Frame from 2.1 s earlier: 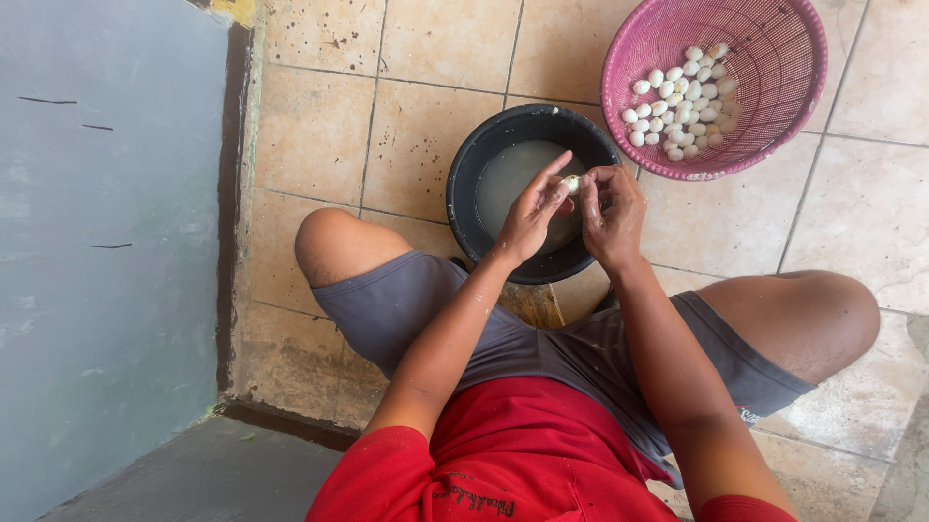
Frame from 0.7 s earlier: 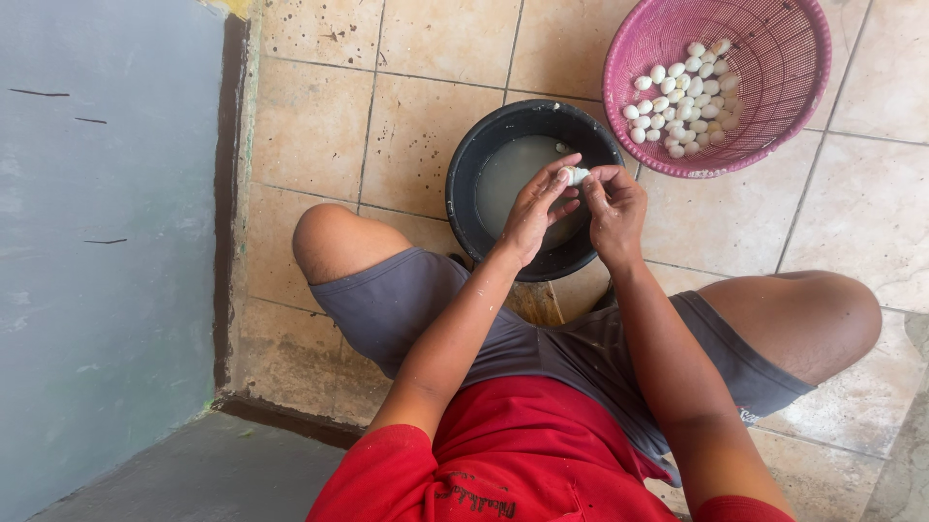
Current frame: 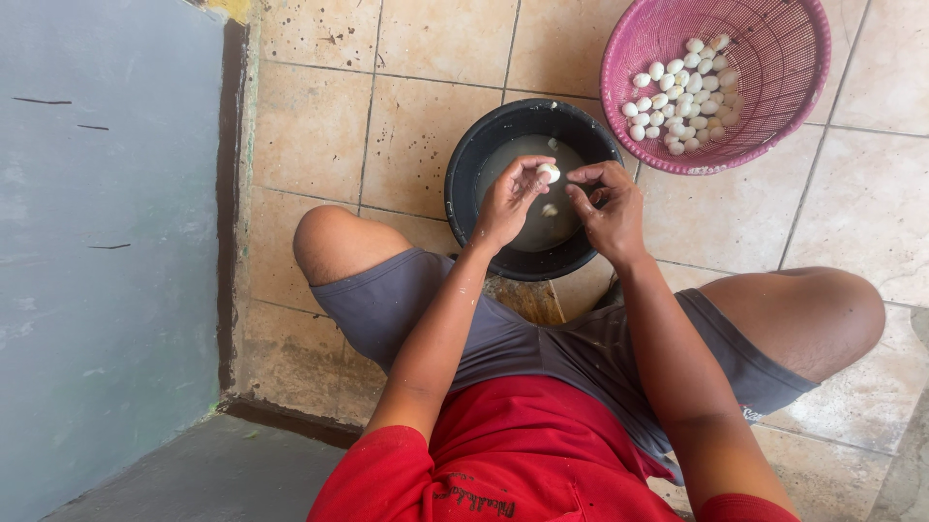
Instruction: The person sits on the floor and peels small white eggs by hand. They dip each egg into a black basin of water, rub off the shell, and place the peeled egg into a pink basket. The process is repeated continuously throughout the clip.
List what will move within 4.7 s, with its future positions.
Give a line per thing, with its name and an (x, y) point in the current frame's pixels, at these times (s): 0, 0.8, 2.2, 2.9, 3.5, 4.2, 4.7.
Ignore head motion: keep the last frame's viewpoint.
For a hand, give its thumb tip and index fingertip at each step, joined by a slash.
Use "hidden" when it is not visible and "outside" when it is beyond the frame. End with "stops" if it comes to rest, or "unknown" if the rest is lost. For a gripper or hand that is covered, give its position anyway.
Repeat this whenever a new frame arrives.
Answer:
small white egg: (547, 173) (567, 179) hidden hidden hidden hidden hidden
left hand: (550, 174)/(555, 160) (559, 177)/(576, 161) (525, 226)/(527, 220) (542, 256)/(541, 256) (531, 232)/(534, 221) (555, 198)/(560, 205) (552, 193)/(556, 213)
right hand: (573, 187)/(576, 176) (586, 175)/(583, 177) (558, 248)/(562, 220) (557, 233)/(561, 238) (538, 221)/(554, 204) (547, 222)/(554, 190) (548, 219)/(562, 204)

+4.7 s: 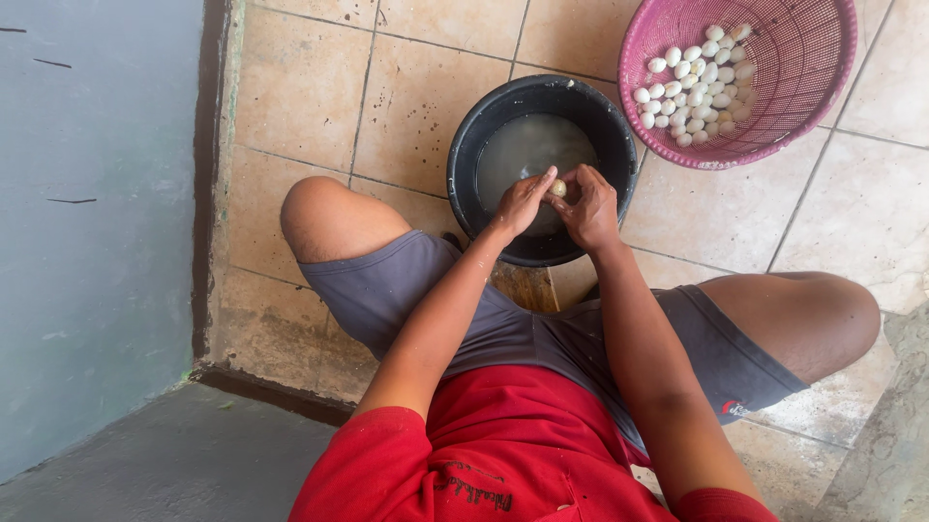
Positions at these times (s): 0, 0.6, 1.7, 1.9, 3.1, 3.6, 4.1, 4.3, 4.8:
small white egg: (557, 188) (561, 183) (551, 166) (555, 168) (561, 175) (562, 176) (559, 174) (551, 169) (550, 168)
left hand: (556, 171)/(557, 193) (564, 185)/(552, 196) (550, 169)/(551, 159) (555, 174)/(556, 165) (562, 182)/(566, 170) (560, 171)/(576, 160) (559, 172)/(571, 153) (552, 169)/(557, 148) (552, 173)/(554, 155)
right hand: (551, 199)/(568, 184) (548, 201)/(562, 173) (564, 176)/(567, 170) (562, 178)/(571, 174) (576, 168)/(577, 174) (573, 168)/(571, 174) (575, 171)/(570, 174) (586, 166)/(579, 168) (564, 179)/(568, 167)

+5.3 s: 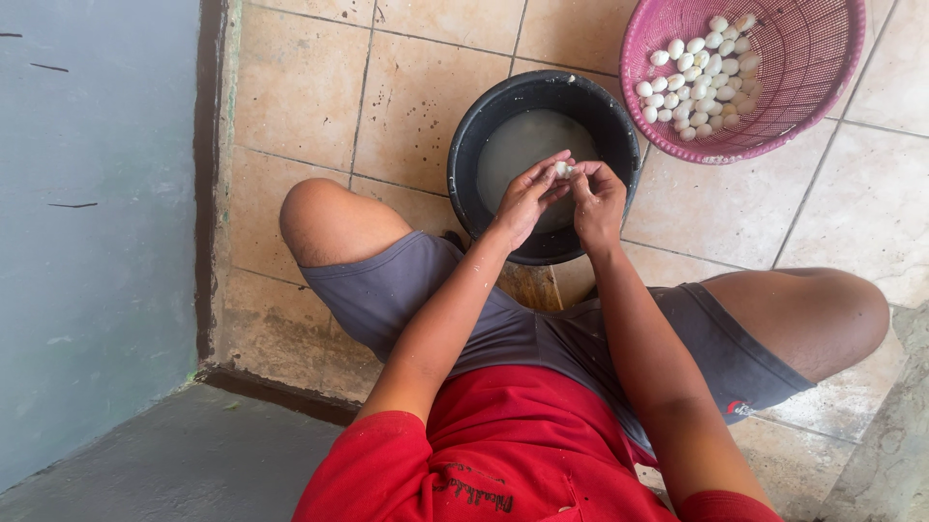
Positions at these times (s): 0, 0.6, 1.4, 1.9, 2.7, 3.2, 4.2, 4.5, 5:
small white egg: (562, 170) (543, 172) (552, 173) (561, 174) (529, 180) hidden hidden hidden hidden
left hand: (551, 170)/(565, 155) (538, 167)/(552, 143) (545, 166)/(563, 145) (554, 170)/(573, 147) (542, 176)/(543, 169) (526, 187)/(529, 184) (528, 213)/(536, 192) (525, 220)/(529, 217) (521, 217)/(524, 215)
right hand: (574, 166)/(570, 169) (597, 162)/(594, 164) (564, 167)/(567, 168) (577, 169)/(580, 171) (582, 174)/(581, 171) (544, 220)/(553, 202) (554, 243)/(549, 230) (547, 223)/(543, 207) (545, 237)/(544, 234)

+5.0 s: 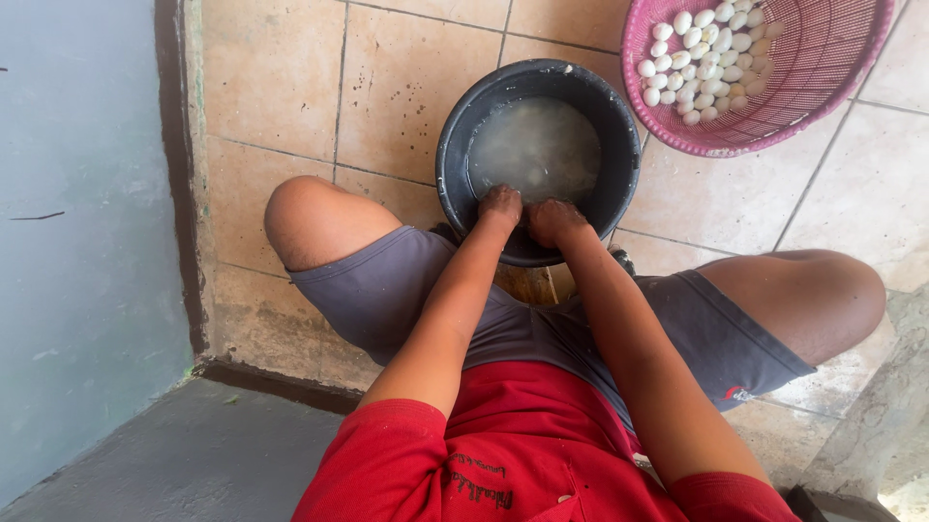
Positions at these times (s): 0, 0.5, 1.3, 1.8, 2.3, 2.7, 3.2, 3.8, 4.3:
small white egg: hidden hidden (529, 181) (544, 180) (546, 178) (538, 165) (545, 164) (551, 171) (557, 178)
left hand: (509, 202)/(511, 199) (508, 196)/(508, 195) (520, 166)/(533, 178) (544, 175)/(545, 173) (542, 172)/(551, 158) (541, 165)/(534, 159) (538, 164)/(545, 150) (546, 169)/(554, 156) (550, 176)/(561, 164)
right hand: (534, 224)/(533, 221) (538, 203)/(538, 201) (527, 201)/(536, 174) (552, 188)/(546, 167) (548, 186)/(548, 162) (552, 177)/(553, 167) (550, 178)/(555, 171) (559, 178)/(564, 175) (563, 175)/(568, 173)

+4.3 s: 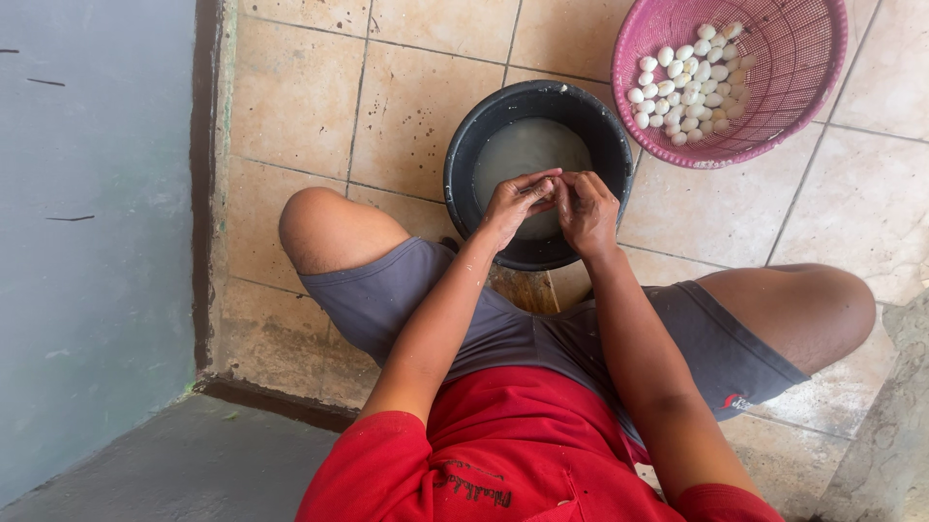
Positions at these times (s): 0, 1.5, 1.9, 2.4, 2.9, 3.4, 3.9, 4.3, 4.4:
small white egg: (553, 186) (538, 172) (540, 169) (549, 175) (540, 167) (548, 176) stops
left hand: (548, 185)/(558, 174) (534, 169)/(544, 153) (538, 173)/(546, 152) (541, 173)/(555, 162) (532, 167)/(544, 153) (536, 173)/(554, 160) (536, 173)/(549, 162) (543, 184)/(543, 153) (544, 188)/(545, 158)

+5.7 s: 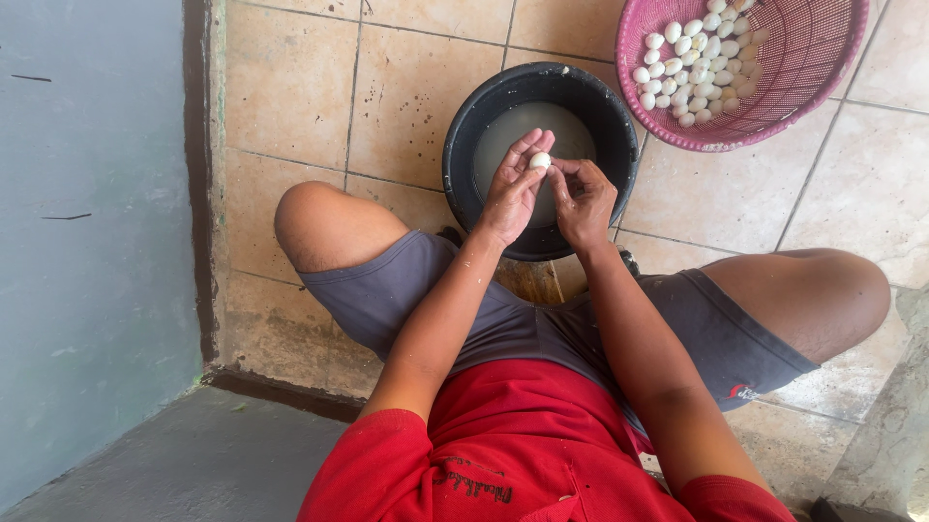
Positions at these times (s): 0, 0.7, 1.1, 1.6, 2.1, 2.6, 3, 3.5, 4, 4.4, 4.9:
small white egg: (540, 161) (554, 164) (556, 165) (559, 166) (561, 166) (684, 113) hidden hidden hidden hidden hidden
left hand: (541, 169)/(538, 131) (547, 161)/(561, 142) (537, 174)/(540, 189) (525, 190)/(526, 192) (552, 155)/(568, 151) (641, 97)/(660, 101) (540, 187)/(540, 181) (545, 214)/(549, 208) (543, 236)/(546, 219) (546, 167)/(541, 180) (551, 170)/(550, 180)
right hand: (550, 168)/(554, 163) (567, 164)/(564, 167) (564, 184)/(578, 160) (540, 226)/(552, 211) (544, 228)/(547, 204) (537, 217)/(542, 198) (555, 210)/(561, 198) (551, 228)/(551, 216) (548, 227)/(551, 219) (566, 189)/(561, 176) (545, 186)/(557, 170)

